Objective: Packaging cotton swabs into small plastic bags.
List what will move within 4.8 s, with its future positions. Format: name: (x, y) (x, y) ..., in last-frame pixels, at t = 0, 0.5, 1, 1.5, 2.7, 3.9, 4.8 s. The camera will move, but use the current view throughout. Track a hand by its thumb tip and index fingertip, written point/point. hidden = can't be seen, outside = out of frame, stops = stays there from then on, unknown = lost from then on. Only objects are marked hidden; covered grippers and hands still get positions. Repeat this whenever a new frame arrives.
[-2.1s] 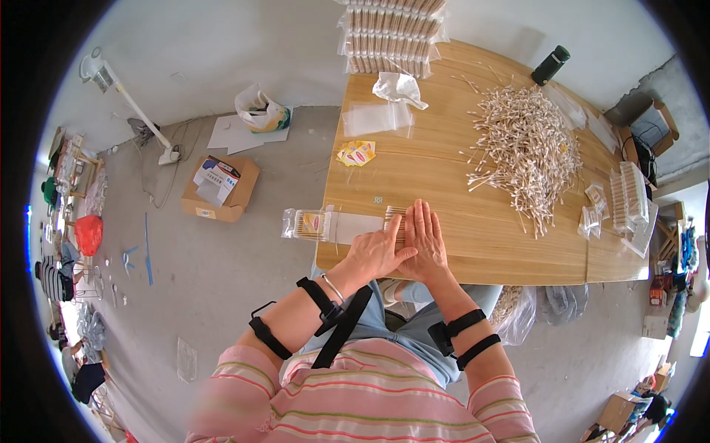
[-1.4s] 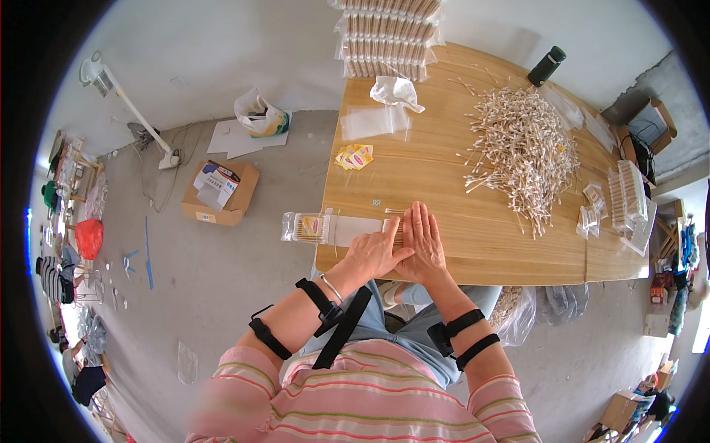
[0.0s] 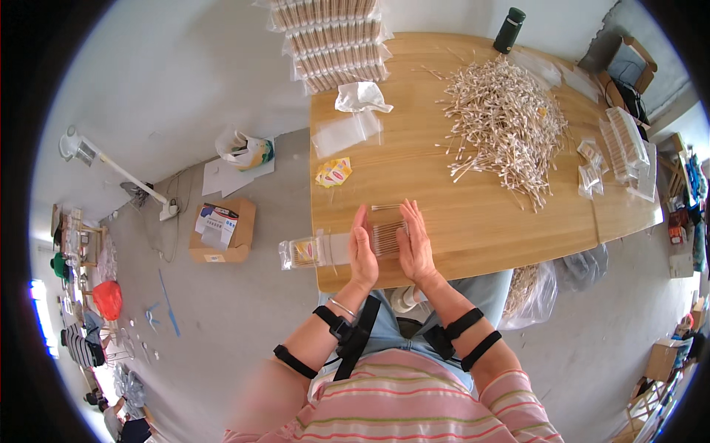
bunch of cotton swabs: (387, 239) (388, 240) (387, 239) (386, 243) (350, 248) (346, 248) (343, 248)
right hand: (400, 229)/(402, 206) (400, 235)/(398, 213) (393, 245)/(402, 215) (380, 262)/(397, 224) (349, 267)/(360, 231) (347, 266)/(355, 233) (342, 265)/(352, 230)

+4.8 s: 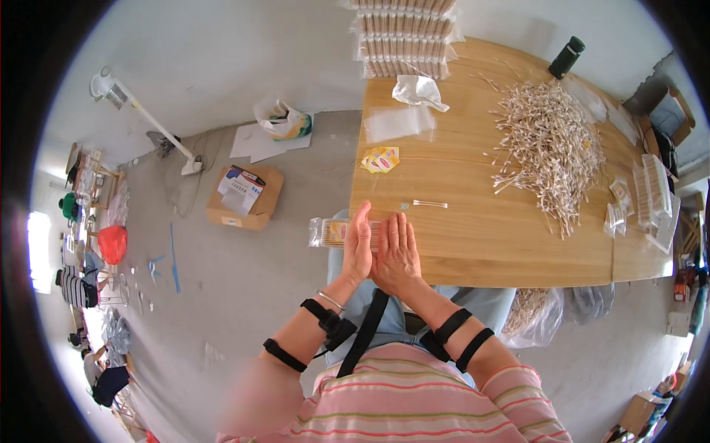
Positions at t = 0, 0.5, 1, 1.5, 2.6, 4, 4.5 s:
bunch of cotton swabs: (376, 236) (369, 234) (362, 234) (370, 235) (356, 231) (346, 229) (345, 228)
small plastic bag with yellow label: (333, 233) (352, 233) (346, 233) (349, 233) (341, 230) stops
left hand: (364, 225)/(365, 205) (341, 220)/(335, 207) (338, 218)/(330, 204) (325, 220)/(335, 208) (324, 231)/(324, 229) (351, 220)/(352, 220) (346, 217)/(348, 217)
right hand: (371, 252)/(387, 220) (367, 253)/(385, 218) (356, 251)/(374, 218) (376, 220)/(382, 196) (355, 223)/(350, 206) (347, 224)/(345, 209) (342, 224)/(343, 207)

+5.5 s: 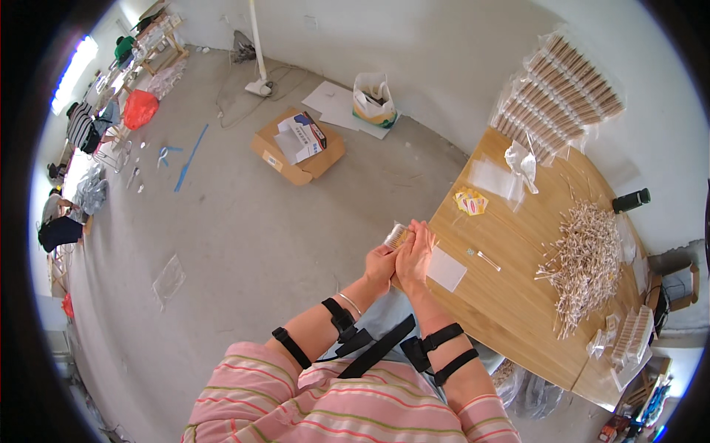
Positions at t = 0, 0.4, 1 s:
left hand: (405, 245)/(404, 246) (401, 236)/(404, 236) (408, 228)/(407, 234)

